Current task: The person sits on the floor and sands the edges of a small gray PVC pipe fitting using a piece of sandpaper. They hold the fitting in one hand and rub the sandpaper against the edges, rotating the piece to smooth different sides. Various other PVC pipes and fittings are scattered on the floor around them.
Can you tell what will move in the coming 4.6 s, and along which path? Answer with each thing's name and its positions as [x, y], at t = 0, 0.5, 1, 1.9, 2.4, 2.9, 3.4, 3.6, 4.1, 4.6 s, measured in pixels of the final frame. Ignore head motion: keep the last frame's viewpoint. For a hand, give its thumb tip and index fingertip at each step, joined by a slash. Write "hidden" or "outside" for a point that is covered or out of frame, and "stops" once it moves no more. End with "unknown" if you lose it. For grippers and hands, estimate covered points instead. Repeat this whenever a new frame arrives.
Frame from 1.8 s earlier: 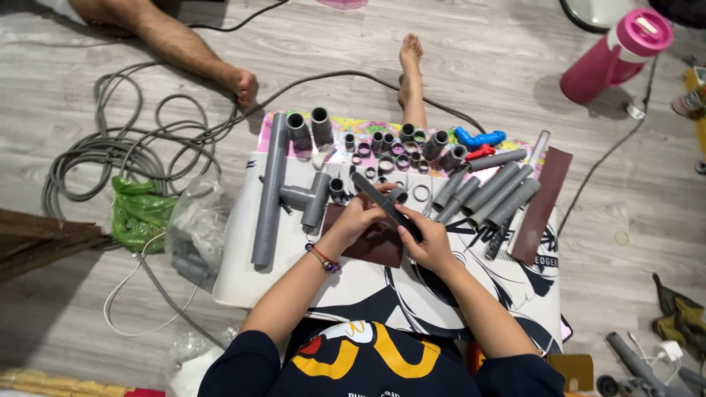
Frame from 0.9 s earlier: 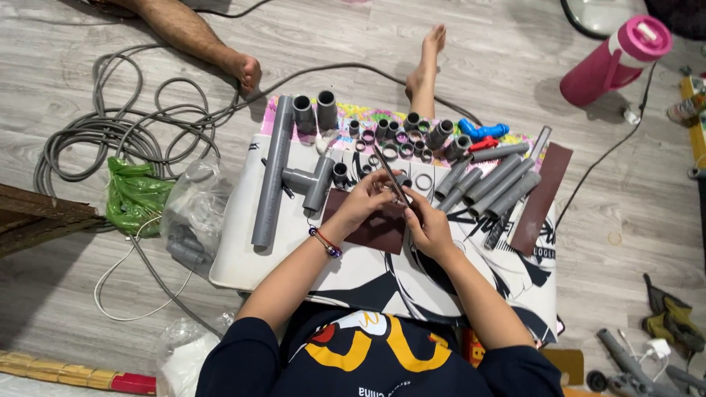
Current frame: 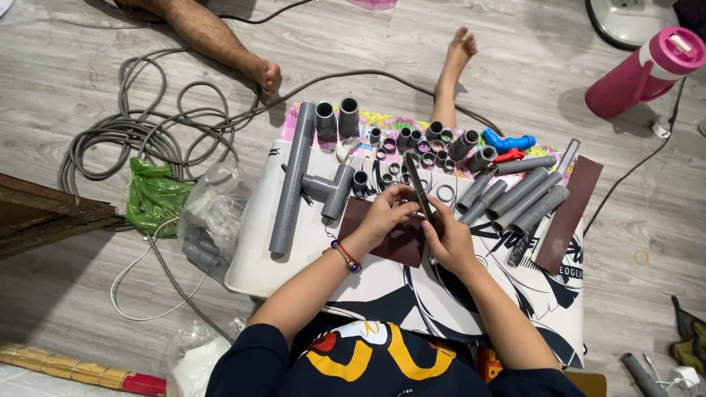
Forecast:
short gray PVC pipe ring: [415, 198] [415, 200] [422, 195] [438, 194] [431, 183] [431, 182] [428, 180] [433, 186] [402, 175] [404, 179]
long flat dark sanding file: [420, 191] [422, 189] [431, 186] [446, 173] [441, 177] [441, 175] [441, 174] [443, 175] [424, 183] [433, 182]
left hand: [420, 206]/[415, 191] [423, 207]/[418, 194] [421, 207]/[421, 191] [430, 219]/[436, 193] [427, 219]/[431, 186] [426, 223]/[430, 187] [425, 218]/[427, 185] [428, 221]/[433, 189] [396, 184]/[408, 168] [403, 183]/[403, 184]
right hand: [425, 223]/[426, 195] [422, 221]/[429, 193] [428, 219]/[436, 189] [446, 211]/[447, 183] [443, 210]/[441, 187] [446, 209]/[443, 187] [444, 210]/[442, 186] [447, 207]/[445, 184] [439, 212]/[435, 189] [457, 206]/[447, 188]

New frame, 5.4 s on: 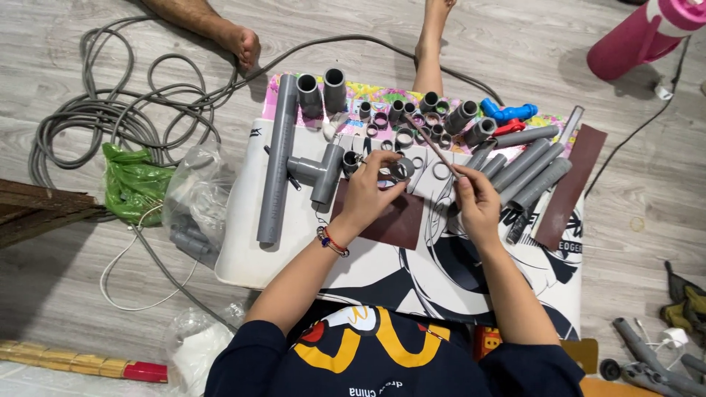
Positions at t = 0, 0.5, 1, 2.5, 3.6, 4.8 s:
short gray PVC pipe ring: [403, 169] [396, 166] [408, 176] [406, 176] [402, 170] [404, 188]
long flat dark sanding file: [435, 149] [420, 172] [423, 168] [371, 220] [417, 168] [395, 199]
left hand: [406, 182]/[396, 161] [405, 177]/[389, 154] [418, 188]/[408, 163] [413, 187]/[405, 165] [403, 172]/[404, 164] [402, 174]/[418, 172]
right hand: [465, 178]/[455, 165] [430, 195]/[431, 179] [447, 195]/[435, 170] [407, 246]/[390, 245] [438, 203]/[426, 198] [415, 205]/[420, 214]

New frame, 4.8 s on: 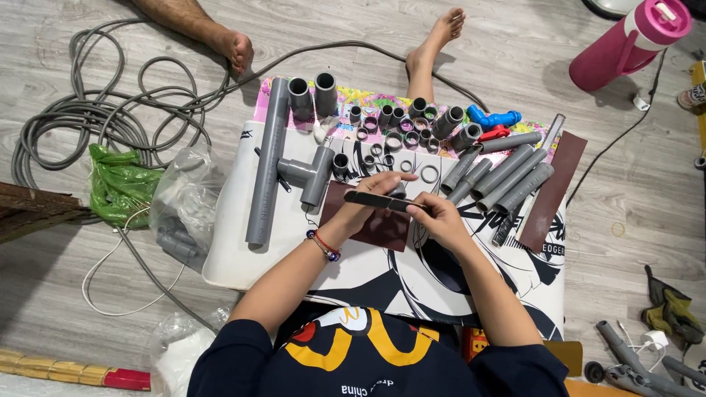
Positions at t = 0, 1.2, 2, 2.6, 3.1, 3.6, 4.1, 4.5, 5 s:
short gray PVC pipe ring: [397, 192] [394, 186] [407, 191] [395, 187] [400, 193] [392, 178] [389, 225] [392, 219] [396, 226]
long flat dark sanding file: [388, 203] [396, 204] [402, 201] [386, 195] [399, 192] [524, 123] [428, 188] [480, 183] [480, 181]
left hand: [395, 178]/[410, 176] [383, 174]/[402, 175] [404, 200]/[409, 184] [384, 180]/[398, 180] [390, 180]/[404, 178] [378, 166]/[394, 158] [394, 236]/[391, 216] [394, 231]/[396, 214] [380, 253]/[374, 211]
right hand: [407, 209]/[412, 217] [418, 203]/[425, 212] [416, 202]/[420, 205] [415, 198]/[423, 211] [423, 195]/[432, 207] [528, 166]/[510, 191] [468, 197]/[471, 215] [518, 182]/[524, 180] [389, 233]/[402, 231]

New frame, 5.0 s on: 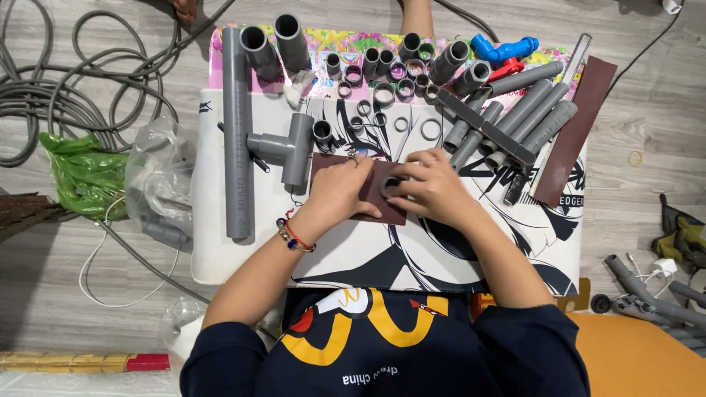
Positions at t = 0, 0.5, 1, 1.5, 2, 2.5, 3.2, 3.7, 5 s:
short gray PVC pipe ring: [392, 189] [388, 194] [414, 160] [402, 186] [401, 188] [397, 169] [389, 184] [393, 183] [419, 172]
right hand: [385, 198]/[398, 194] [382, 205]/[395, 200] [415, 176]/[421, 160] [396, 190]/[391, 175] [397, 194]/[398, 188] [397, 180]/[405, 176] [393, 191]/[382, 188] [395, 188]/[388, 181] [419, 185]/[417, 162]

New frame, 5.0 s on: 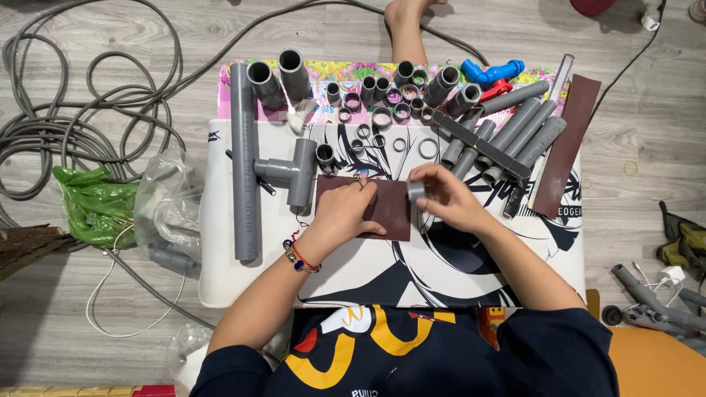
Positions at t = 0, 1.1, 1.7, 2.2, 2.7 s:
short gray PVC pipe ring: [416, 190] [414, 212] [409, 216] [404, 215] [399, 213]
right hand: [416, 202]/[413, 181] [404, 222]/[406, 205] [399, 224]/[403, 208] [396, 222]/[397, 208] [394, 221]/[393, 208]

